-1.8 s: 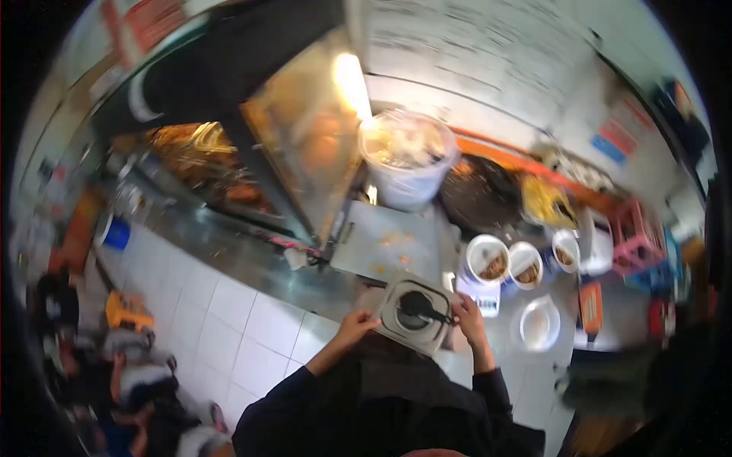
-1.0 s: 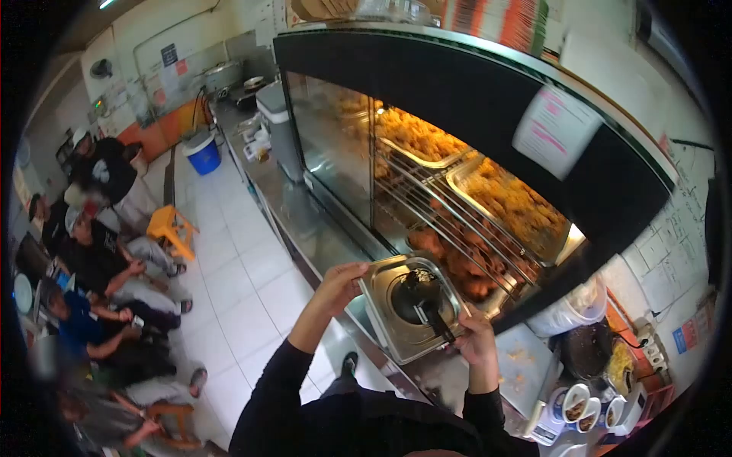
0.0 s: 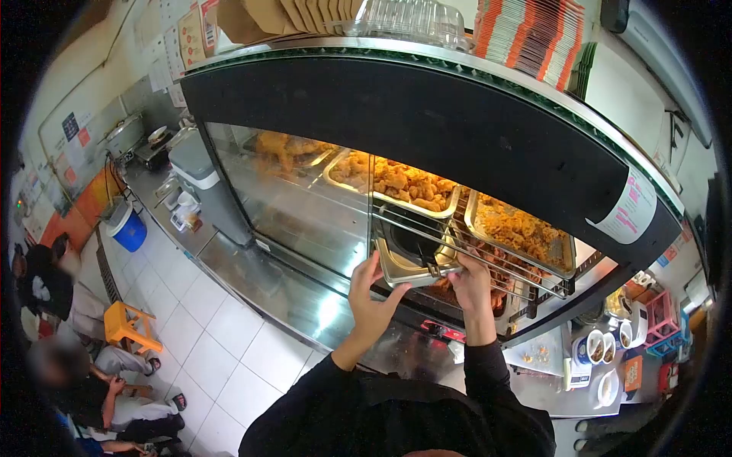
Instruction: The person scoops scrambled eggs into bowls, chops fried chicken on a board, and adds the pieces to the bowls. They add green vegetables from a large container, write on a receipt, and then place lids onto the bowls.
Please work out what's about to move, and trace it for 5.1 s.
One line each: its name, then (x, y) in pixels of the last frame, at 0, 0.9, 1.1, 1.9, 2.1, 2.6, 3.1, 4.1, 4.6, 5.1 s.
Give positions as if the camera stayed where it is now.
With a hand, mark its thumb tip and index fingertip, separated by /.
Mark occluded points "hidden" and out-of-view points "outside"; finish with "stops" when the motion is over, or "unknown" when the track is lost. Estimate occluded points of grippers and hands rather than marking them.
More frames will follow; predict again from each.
square steel pan with black ladle: (414, 251) (393, 237) (411, 236) hidden hidden hidden hidden hidden hidden hidden
sliding glass door: (297, 206) (306, 195) (323, 198) (535, 299) (569, 325) (619, 308) hidden hidden hidden hidden
left hand: (406, 285)/(377, 251) (349, 212)/(323, 182) (375, 222)/(346, 191) (547, 310)/(542, 287) (572, 321)/(568, 305) (617, 409)/(625, 386) (637, 352)/(637, 344) (622, 318)/(617, 298) stops
right hand: (462, 252)/(457, 244) (411, 210)/(414, 200) (425, 230)/(420, 219) (531, 427)/(532, 427) (558, 454)/(550, 456) (617, 386)/(607, 377) (634, 310)/(635, 307) (624, 304)/(621, 301) (623, 309)/(621, 309) (625, 309)/(625, 310)

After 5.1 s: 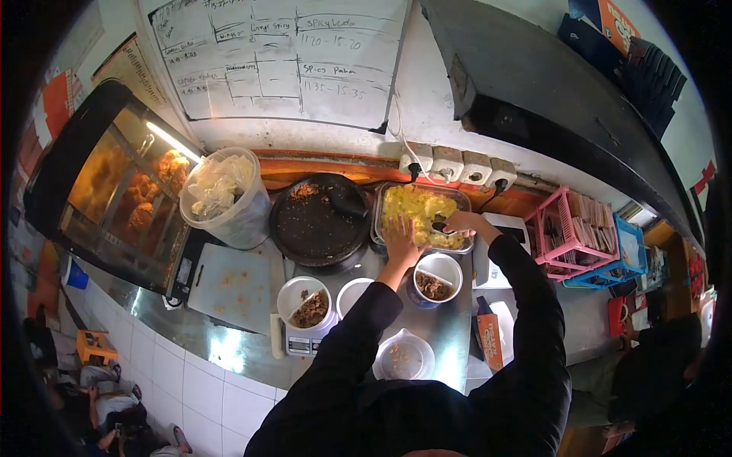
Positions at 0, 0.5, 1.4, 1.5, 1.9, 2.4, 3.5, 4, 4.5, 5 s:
small black serving scoop: (440, 225) (441, 215) (435, 226) (434, 224) (446, 225) (433, 226) (447, 229) (444, 229) (457, 219) (464, 259)
left hand: (430, 247)/(411, 216) (430, 247)/(410, 216) (429, 247)/(411, 216) (430, 247)/(411, 216) (429, 248)/(411, 216) (430, 247)/(418, 217) (422, 236)/(415, 216) stops
right hand: (444, 232)/(447, 233) (446, 221)/(446, 210) (441, 234)/(444, 233) (440, 229)/(441, 234) (442, 228)/(451, 236) (437, 224)/(448, 230) (448, 224)/(447, 229) (446, 225)/(449, 229) (468, 215)/(473, 223) (478, 255)/(470, 260)

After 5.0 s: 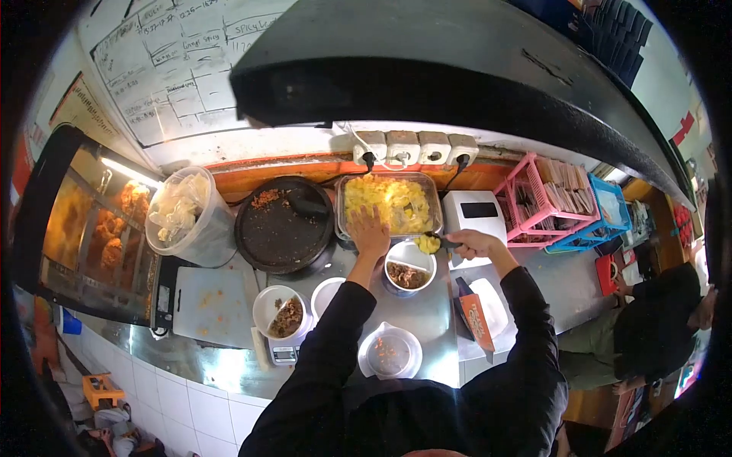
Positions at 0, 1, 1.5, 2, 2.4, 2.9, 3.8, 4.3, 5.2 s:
small black serving scoop: (435, 242) (410, 249) (425, 240) (424, 257) (419, 244) (412, 219) (399, 214) (408, 212) (409, 204)
right hand: (448, 236)/(441, 242) (425, 259)/(419, 241) (439, 246)/(434, 235) (437, 261)/(431, 249) (433, 252)/(425, 237) (424, 230)/(420, 215) (402, 223)/(396, 215) (415, 213)/(408, 211) (418, 199)/(412, 202)

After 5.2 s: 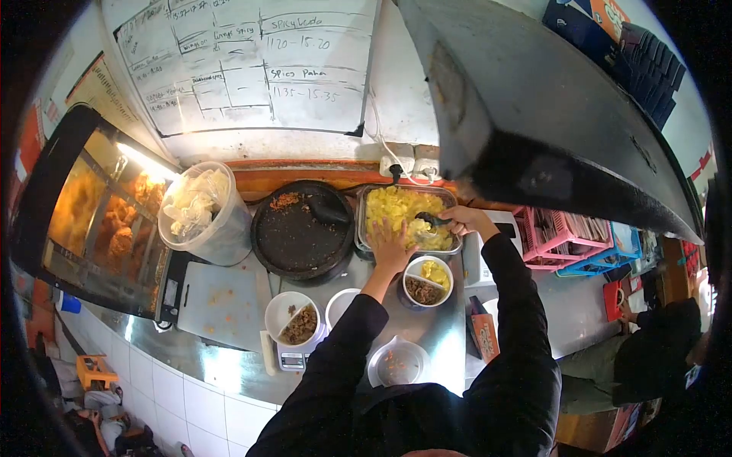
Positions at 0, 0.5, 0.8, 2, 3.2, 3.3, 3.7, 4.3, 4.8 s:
small black serving scoop: (430, 219) (422, 231) (435, 227) (352, 299) (427, 235) (431, 229) (428, 213) (427, 226) (422, 222)
left hand: (418, 246)/(403, 220) (416, 246)/(403, 223) (416, 244)/(401, 219) (276, 326)/(264, 294) (322, 270)/(310, 240) (383, 265)/(370, 238) (409, 245)/(394, 220) (408, 246)/(396, 220) unknown
right hand: (440, 215)/(433, 217) (434, 232)/(425, 234) (440, 223)/(441, 225) (368, 310)/(364, 289) (435, 243)/(438, 232) (436, 235)/(439, 223) (423, 217)/(431, 215) (429, 229)/(430, 231) (426, 228)/(421, 220)

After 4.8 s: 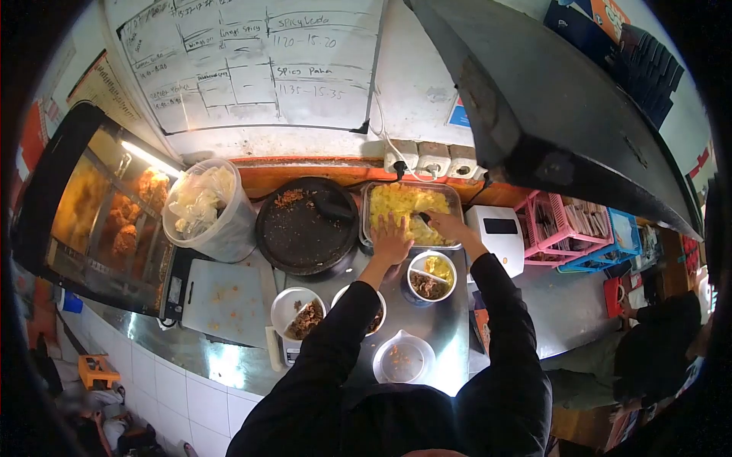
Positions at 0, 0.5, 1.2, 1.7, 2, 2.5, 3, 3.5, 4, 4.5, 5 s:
small black serving scoop: (426, 218) (436, 223) (432, 223) (443, 215) (427, 223) (300, 295) (289, 302) (273, 317) (278, 308) (283, 310) (442, 225)
right hand: (430, 224)/(424, 216) (441, 221)/(446, 224) (439, 220)/(442, 226) (457, 217)/(461, 224) (447, 227)/(449, 235) (317, 303)/(312, 295) (299, 320)/(302, 298) (285, 324)/(285, 309) (292, 318)/(292, 302) (297, 313)/(293, 308) (436, 233)/(442, 227)

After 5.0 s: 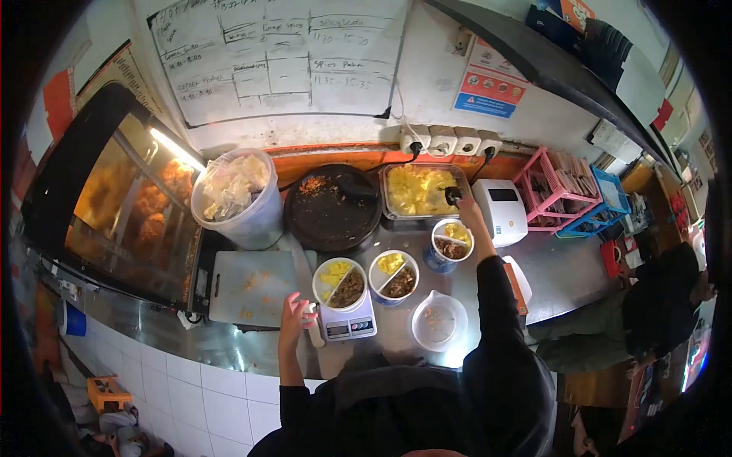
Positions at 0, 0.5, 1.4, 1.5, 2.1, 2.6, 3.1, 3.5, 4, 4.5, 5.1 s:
divided paper food bowl: (451, 241) (451, 241) (449, 250) (456, 251) (567, 282) (584, 273) (590, 266) (596, 268) stops
divided paper food bowl: (393, 276) (393, 276) (393, 276) (393, 276) (393, 276) (393, 276) (393, 276) (393, 276) (401, 277) (561, 270) (555, 265)
divided paper food bowl: (340, 284) (340, 284) (337, 284) (335, 284) (489, 280) (584, 270) (577, 265) stops
clear round plastic container: (439, 322) (439, 322) (439, 322) (439, 322) (439, 322) (439, 322) (439, 322) (439, 322) (419, 328) (338, 281) (398, 284)
left hand: (302, 300)/(297, 293) (326, 301)/(306, 294) (330, 302)/(314, 283) (326, 305)/(309, 285) (481, 302)/(464, 267) (578, 278)/(573, 262) (575, 271)/(568, 259) (523, 329)/(518, 332) (407, 351)/(396, 345) (328, 307)/(320, 303) (433, 311)/(425, 322)
right hand: (450, 203)/(454, 199) (464, 208)/(473, 196) (468, 258)/(469, 254) (474, 262)/(473, 256) (575, 291)/(573, 290) (586, 282)/(587, 280) (596, 270)/(600, 271) (500, 256)/(489, 252) (419, 266)/(418, 261) (573, 275)/(571, 275) (558, 275)/(554, 276)

